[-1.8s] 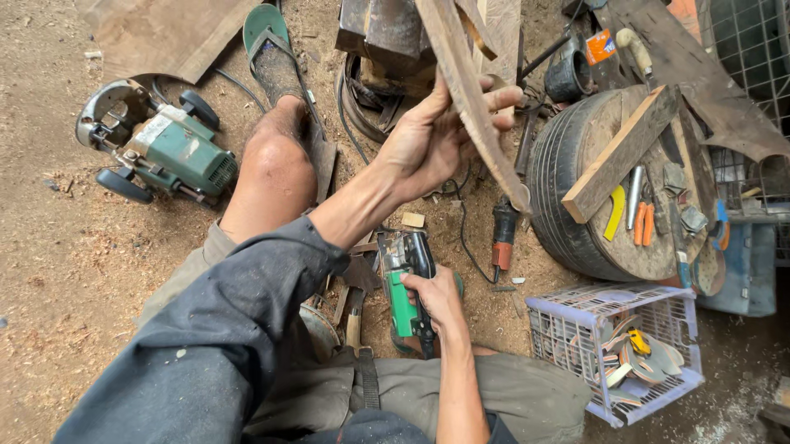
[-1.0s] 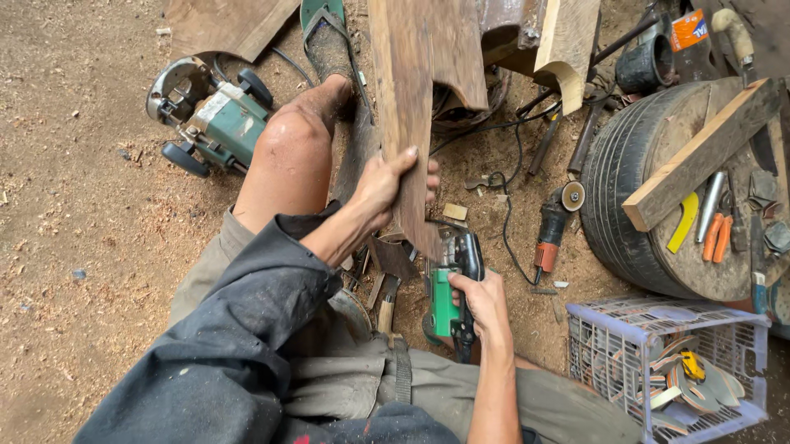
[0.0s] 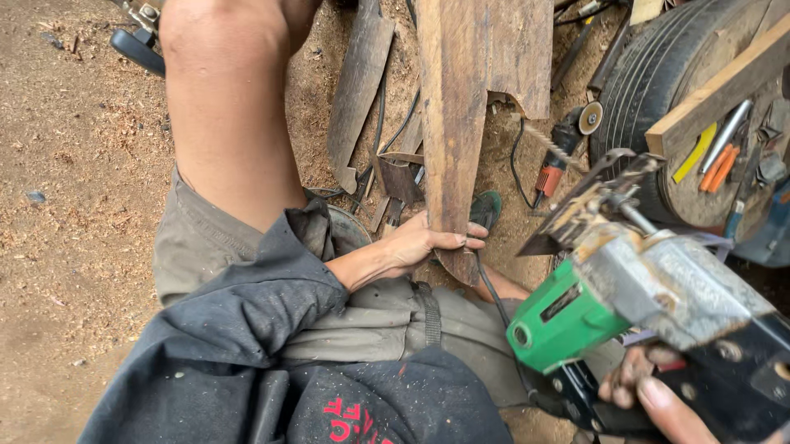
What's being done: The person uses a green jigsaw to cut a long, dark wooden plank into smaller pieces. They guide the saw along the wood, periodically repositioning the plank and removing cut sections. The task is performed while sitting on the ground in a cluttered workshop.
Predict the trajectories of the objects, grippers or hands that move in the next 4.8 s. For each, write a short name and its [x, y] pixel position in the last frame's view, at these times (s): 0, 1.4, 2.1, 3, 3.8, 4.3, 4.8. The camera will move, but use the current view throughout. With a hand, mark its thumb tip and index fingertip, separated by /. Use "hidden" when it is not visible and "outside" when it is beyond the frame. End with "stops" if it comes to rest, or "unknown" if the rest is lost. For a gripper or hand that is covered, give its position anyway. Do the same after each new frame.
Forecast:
green and black jigsaw: [636, 308] [471, 221] [472, 203] [467, 163] [467, 131] [463, 112] [459, 100]
long dark wooden plank: [475, 68] [498, 89] [498, 83] [497, 59] [490, 20] [492, 14] [496, 11]
left hand: [464, 242]/[479, 230] [473, 209]/[494, 219] [470, 204]/[491, 213] [483, 208]/[498, 228] [471, 167]/[491, 195] [470, 165]/[496, 183] [471, 171]/[497, 182]
right hand: [636, 364]/[636, 349] [469, 251]/[479, 244] [473, 232]/[477, 232] [468, 192]/[473, 191] [466, 157]/[473, 154] [463, 138]/[469, 136] [458, 123]/[467, 120]

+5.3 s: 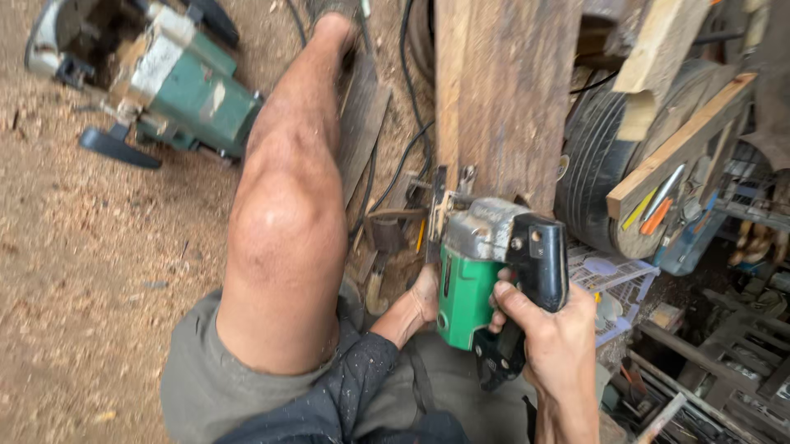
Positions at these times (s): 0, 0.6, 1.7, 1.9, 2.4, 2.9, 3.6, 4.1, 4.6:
green and black jigsaw: [494, 261] [493, 252] [489, 234] [488, 230] [490, 225] [493, 222] [495, 216] [497, 208] [501, 205]
long dark wooden plank: [500, 123] [502, 117] [504, 98] [504, 92] [496, 81] [505, 78] [508, 75] stops
left hand: [472, 256]/[497, 282] [481, 253]/[500, 283] [460, 240]/[497, 260] [463, 237]/[499, 257] [473, 238]/[511, 255] [475, 247]/[503, 261] [474, 246]/[500, 261] [471, 245]/[496, 264] [473, 241]/[507, 260]
right hand: [497, 290]/[500, 281] [500, 286]/[500, 278] [499, 265]/[501, 254] [498, 262]/[501, 251] [501, 255]/[503, 244] [503, 251]/[504, 240] [504, 246]/[506, 236] [510, 241]/[511, 228] [513, 237]/[515, 232]

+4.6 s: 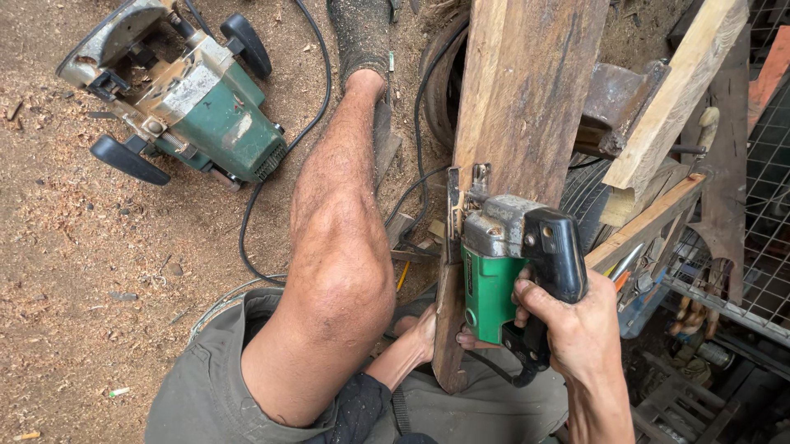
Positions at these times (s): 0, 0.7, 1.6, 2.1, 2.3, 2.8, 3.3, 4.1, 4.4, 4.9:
green and black jigsaw: [512, 255] [517, 270] [520, 258] [528, 258] [524, 259] [527, 264] [532, 266] [524, 251] [529, 251] [689, 378]
long dark wooden plank: [518, 133] [507, 152] [521, 123] [522, 116] [515, 123] [521, 130] [531, 122] [532, 108] [534, 100] [510, 151]
left hand: [465, 282]/[495, 305] [430, 277]/[474, 276] [469, 307]/[473, 281] [472, 307]/[478, 286] [471, 310]/[478, 291] [472, 308]/[473, 286] [472, 309]/[475, 285] [473, 307]/[478, 291] [471, 306]/[477, 288] [468, 298]/[463, 281]
right hand: [520, 287]/[521, 283] [524, 287]/[523, 280] [535, 278]/[536, 274] [533, 274]/[533, 270] [533, 274]/[531, 272] [549, 283]/[546, 274] [549, 285]/[546, 276] [541, 272]/[539, 264] [544, 273]/[539, 262] outside/[749, 433]

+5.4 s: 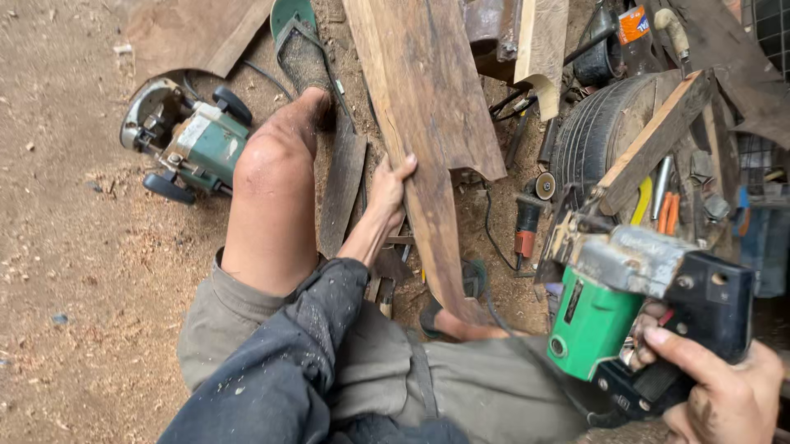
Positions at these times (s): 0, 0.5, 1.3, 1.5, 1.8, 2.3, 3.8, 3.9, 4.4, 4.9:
green and black jigsaw: [636, 296] [671, 364] [582, 310] [581, 299] [581, 298] [577, 296] [557, 291] [555, 287] [498, 251] [486, 227]
long dark wooden plank: [426, 111] [451, 174] [448, 198] [450, 196] [451, 195] [449, 194] [451, 195] [451, 192] [441, 176] [434, 171]
left hand: [415, 159]/[412, 150] [457, 234]/[454, 224] [434, 226]/[428, 213] [434, 225]/[428, 214] [435, 225]/[430, 214] [435, 225]/[429, 214] [437, 224]/[432, 213] [436, 224]/[431, 213] [430, 224]/[427, 212] [429, 220]/[426, 211]
right hand: [661, 341]/[662, 319] [692, 405]/[690, 389] [609, 353]/[609, 329] [602, 341]/[609, 326] [606, 341]/[611, 319] [599, 336]/[606, 317] [574, 329]/[578, 311] [575, 322]/[579, 305] [510, 266]/[511, 262] [495, 241]/[498, 240]

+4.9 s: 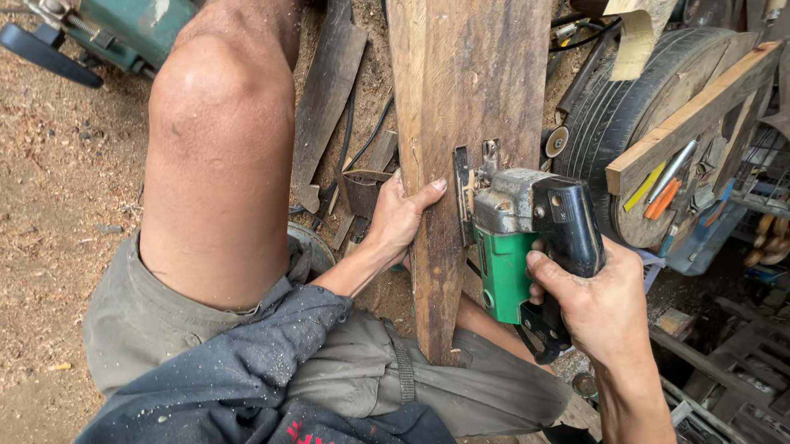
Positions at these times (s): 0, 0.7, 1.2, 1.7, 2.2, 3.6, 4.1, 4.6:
green and black jigsaw: [525, 234] [529, 204] [532, 191] [535, 184] [531, 205] [551, 174] [544, 166] [529, 164]
long dark wooden plank: [467, 117] [469, 99] [472, 96] [468, 98] [462, 102] [468, 97] [468, 99] [465, 107]
left hand: [443, 186]/[440, 168] [443, 189]/[439, 171] [445, 190]/[439, 173] [444, 189]/[439, 171] [441, 187]/[436, 171] [443, 194]/[440, 174] [443, 202]/[440, 177] [441, 202]/[440, 179]
right hand: [532, 258]/[536, 255] [549, 242]/[553, 231] [562, 239]/[560, 220] [578, 238]/[574, 212] [554, 249]/[556, 241] [608, 224]/[584, 182] [624, 214]/[585, 180] [609, 208]/[576, 171]

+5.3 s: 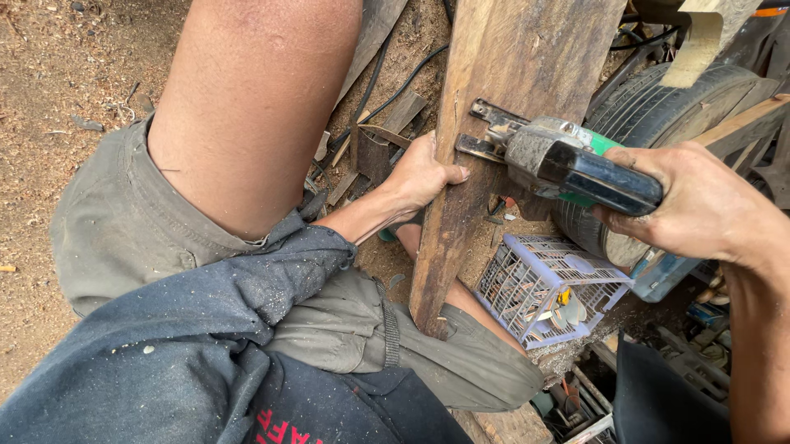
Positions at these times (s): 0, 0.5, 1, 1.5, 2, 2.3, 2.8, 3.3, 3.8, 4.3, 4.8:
green and black jigsaw: [562, 163] [553, 169] [539, 181] [535, 190] [542, 184] [542, 179] [542, 171] [542, 158] [550, 144] [554, 126] [552, 119]
long dark wooden plank: [518, 80] [522, 74] [516, 71] [521, 66] [532, 51] [533, 50] [533, 49] [535, 41] [537, 40] [539, 31] [541, 25]
right hand: [607, 218]/[596, 178] [586, 228]/[589, 221] [553, 231]/[558, 218] [543, 221]/[547, 220] [550, 217]/[552, 213] [548, 211]/[553, 210] [549, 205]/[555, 208] [557, 204]/[564, 195] [580, 199]/[578, 186] [591, 186]/[589, 170] [597, 178]/[578, 135]

